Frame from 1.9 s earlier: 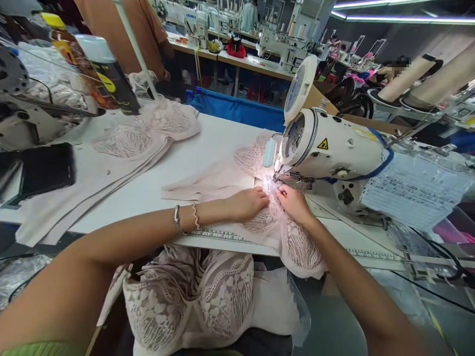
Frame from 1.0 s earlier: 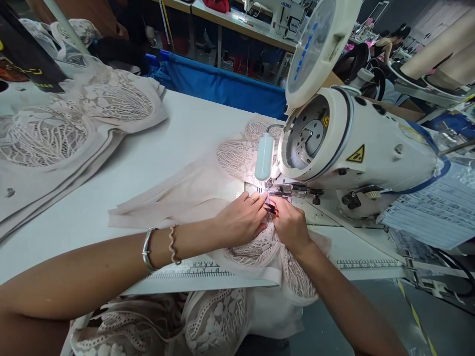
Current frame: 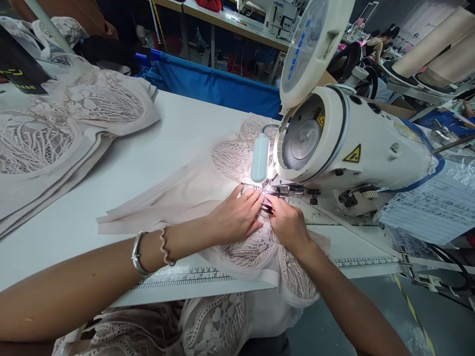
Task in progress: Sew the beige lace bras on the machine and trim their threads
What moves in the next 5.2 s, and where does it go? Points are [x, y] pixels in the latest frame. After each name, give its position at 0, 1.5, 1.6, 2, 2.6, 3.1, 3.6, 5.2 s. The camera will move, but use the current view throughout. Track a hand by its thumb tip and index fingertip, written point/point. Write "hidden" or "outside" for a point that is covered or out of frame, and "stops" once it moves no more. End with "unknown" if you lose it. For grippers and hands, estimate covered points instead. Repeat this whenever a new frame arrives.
beige lace bra: [272, 232] [260, 216] [262, 218] [263, 211] [264, 206] [266, 203] [268, 206] [267, 198]
black thread snips: [267, 209] [283, 235] [287, 224] [277, 216] [278, 214] [280, 210] [289, 219] [284, 209]
left hand: [264, 221]/[263, 197] [258, 220]/[263, 219] [259, 217]/[262, 219] [265, 230]/[256, 223] [264, 231]/[262, 210] [264, 224]/[259, 206] [267, 225]/[261, 207] [260, 205]/[255, 204]
right hand: [277, 210]/[265, 199] [280, 224]/[285, 235] [285, 219]/[281, 216] [284, 218]/[265, 197] [284, 213]/[263, 200] [283, 206]/[263, 199] [297, 222]/[280, 205] [284, 203]/[268, 196]

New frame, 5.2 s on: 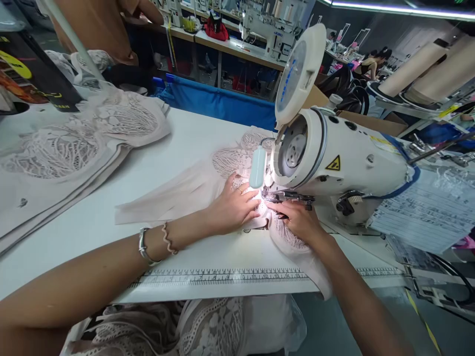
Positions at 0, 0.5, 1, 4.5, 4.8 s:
beige lace bra: [264, 205] [262, 232] stops
beige lace bra: [245, 147] hidden hidden [71, 143] [71, 143]
beige lace bra: [178, 329] hidden hidden outside outside
black thread snips: [282, 216] [252, 211] [202, 203] hidden outside

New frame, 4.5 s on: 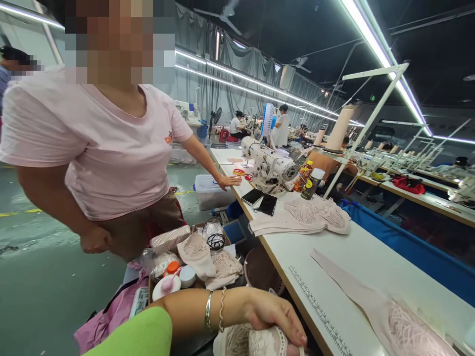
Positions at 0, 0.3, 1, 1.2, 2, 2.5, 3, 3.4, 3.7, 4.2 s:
beige lace bra: [260, 342] outside outside outside outside outside outside outside outside outside
left hand: [299, 345]/[294, 345] [320, 332]/[294, 335] [331, 337]/[303, 340] [331, 337]/[303, 339] [329, 336]/[302, 342] outside/[354, 354] outside outside outside outside/[326, 343]

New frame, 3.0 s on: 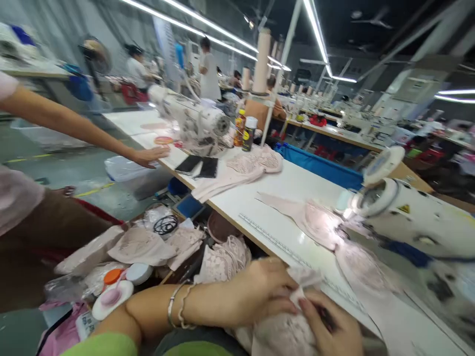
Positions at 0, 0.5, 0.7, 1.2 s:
beige lace bra: [286, 321] [278, 307] [276, 305] [276, 301]
black thread snips: [318, 310] [305, 310] [304, 308] [363, 350]
left hand: [302, 317]/[299, 295] [289, 279]/[286, 280] [287, 279]/[280, 278] [273, 262]/[266, 257]

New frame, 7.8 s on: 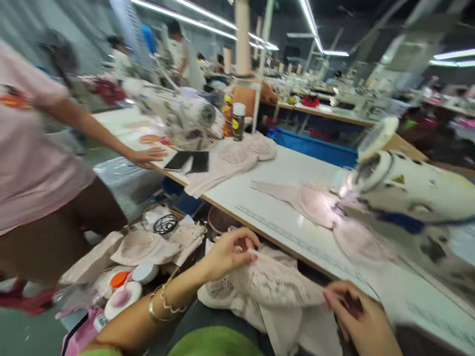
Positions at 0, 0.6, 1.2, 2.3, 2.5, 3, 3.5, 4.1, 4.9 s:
beige lace bra: [263, 285] [281, 284] [287, 296] [299, 303] [299, 303] [298, 301] [299, 301] [299, 296] [294, 303]
black thread snips: [352, 304] [360, 295] [408, 314] [393, 298] [366, 298] [357, 289] hidden hidden [423, 344]
left hand: [260, 259]/[257, 249] [262, 248]/[256, 238] [267, 260]/[265, 249] [333, 284]/[316, 291] [332, 282]/[316, 290] [324, 282]/[321, 286] [328, 280]/[322, 288] [325, 281]/[322, 291] [280, 289]/[277, 292]
right hand: [323, 282]/[327, 297] [336, 281]/[333, 284] [362, 300]/[364, 306] [366, 276]/[343, 283] [341, 279]/[337, 287] [331, 276]/[332, 285] [354, 271]/[330, 285] [330, 270]/[326, 276] [386, 311]/[376, 329]

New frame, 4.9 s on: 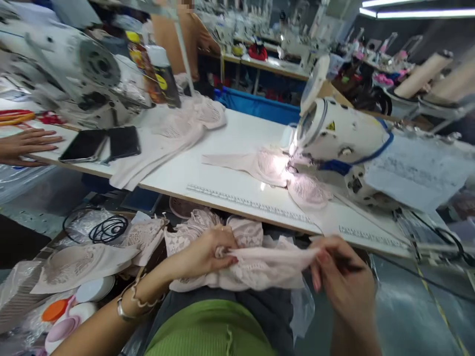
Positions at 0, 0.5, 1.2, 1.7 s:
beige lace bra: [252, 267] [209, 248] [248, 252] [253, 260]
black thread snips: [343, 262] [335, 252] [327, 240] [339, 248]
left hand: [241, 258]/[239, 261] [212, 263]/[212, 245] [214, 227]/[211, 226] [218, 231]/[216, 230]

